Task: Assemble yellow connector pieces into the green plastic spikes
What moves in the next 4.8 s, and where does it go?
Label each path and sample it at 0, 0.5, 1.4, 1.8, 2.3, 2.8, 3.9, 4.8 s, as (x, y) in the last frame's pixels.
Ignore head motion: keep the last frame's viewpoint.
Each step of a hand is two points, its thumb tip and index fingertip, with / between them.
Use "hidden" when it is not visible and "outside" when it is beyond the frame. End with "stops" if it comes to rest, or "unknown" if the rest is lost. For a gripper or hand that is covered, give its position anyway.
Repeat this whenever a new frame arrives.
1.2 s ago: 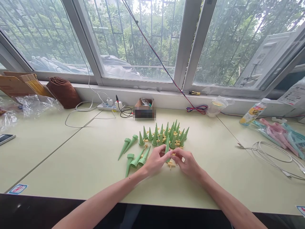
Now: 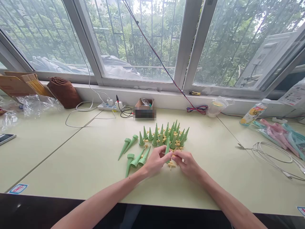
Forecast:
green plastic spike: (168, 149) (168, 149) (168, 149) (168, 149) (168, 149) (171, 154) (185, 148) (188, 142)
left hand: (173, 152)/(163, 157) (173, 152)/(167, 157) (173, 152)/(165, 157) (173, 151)/(166, 157) (173, 152)/(166, 157) (173, 152)/(170, 160) (175, 157)/(172, 165) (178, 165)/(174, 172)
right hand: (173, 156)/(175, 163) (173, 156)/(171, 160) (173, 156)/(176, 164) (172, 157)/(173, 162) (172, 156)/(172, 161) (179, 150)/(175, 155) (188, 143)/(189, 148) (189, 139)/(189, 141)

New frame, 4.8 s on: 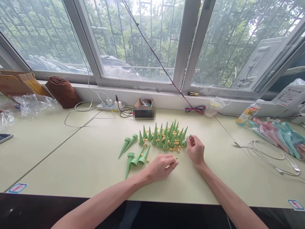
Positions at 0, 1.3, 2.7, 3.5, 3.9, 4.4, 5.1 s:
green plastic spike: (144, 156) (148, 149) (165, 147) (167, 144) stops
left hand: (176, 163)/(173, 170) (147, 148)/(145, 153) (163, 140)/(162, 144) (170, 146)/(169, 150) (169, 144)/(168, 149) (169, 144)/(164, 149) (168, 144)/(164, 149)
right hand: (188, 138)/(188, 140) (177, 147)/(174, 150) (172, 154)/(172, 156) (172, 153)/(173, 159) (173, 151)/(172, 155) (177, 150)/(174, 153) (178, 150)/(174, 148)

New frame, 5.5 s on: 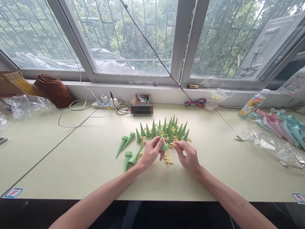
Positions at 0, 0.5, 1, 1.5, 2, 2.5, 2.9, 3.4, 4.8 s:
left hand: (165, 139)/(167, 144) (165, 140)/(167, 147) (167, 141)/(167, 148) (166, 141)/(168, 142) (166, 140)/(167, 144) (167, 140)/(167, 145) (169, 144)/(167, 148) (171, 147)/(167, 149) (171, 148)/(166, 151)

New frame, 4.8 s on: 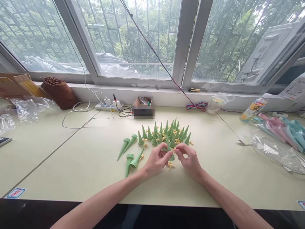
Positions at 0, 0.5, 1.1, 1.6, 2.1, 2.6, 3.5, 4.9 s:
right hand: (176, 150)/(176, 152) (175, 150)/(176, 151) (175, 150)/(173, 150) (174, 151)/(173, 150) (174, 151)/(172, 152) (174, 151)/(171, 151) (174, 153)/(170, 151) (172, 153)/(176, 160)

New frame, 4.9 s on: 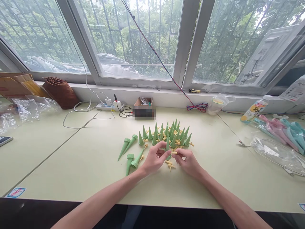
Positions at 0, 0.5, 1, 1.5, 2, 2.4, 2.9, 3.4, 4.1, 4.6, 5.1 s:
right hand: (173, 154)/(177, 161) (173, 154)/(176, 160) (173, 153)/(173, 150) (172, 156)/(170, 153) (173, 155)/(170, 156) (175, 153)/(175, 159) (174, 153)/(173, 157) (173, 155)/(171, 151) (174, 154)/(172, 154) stops

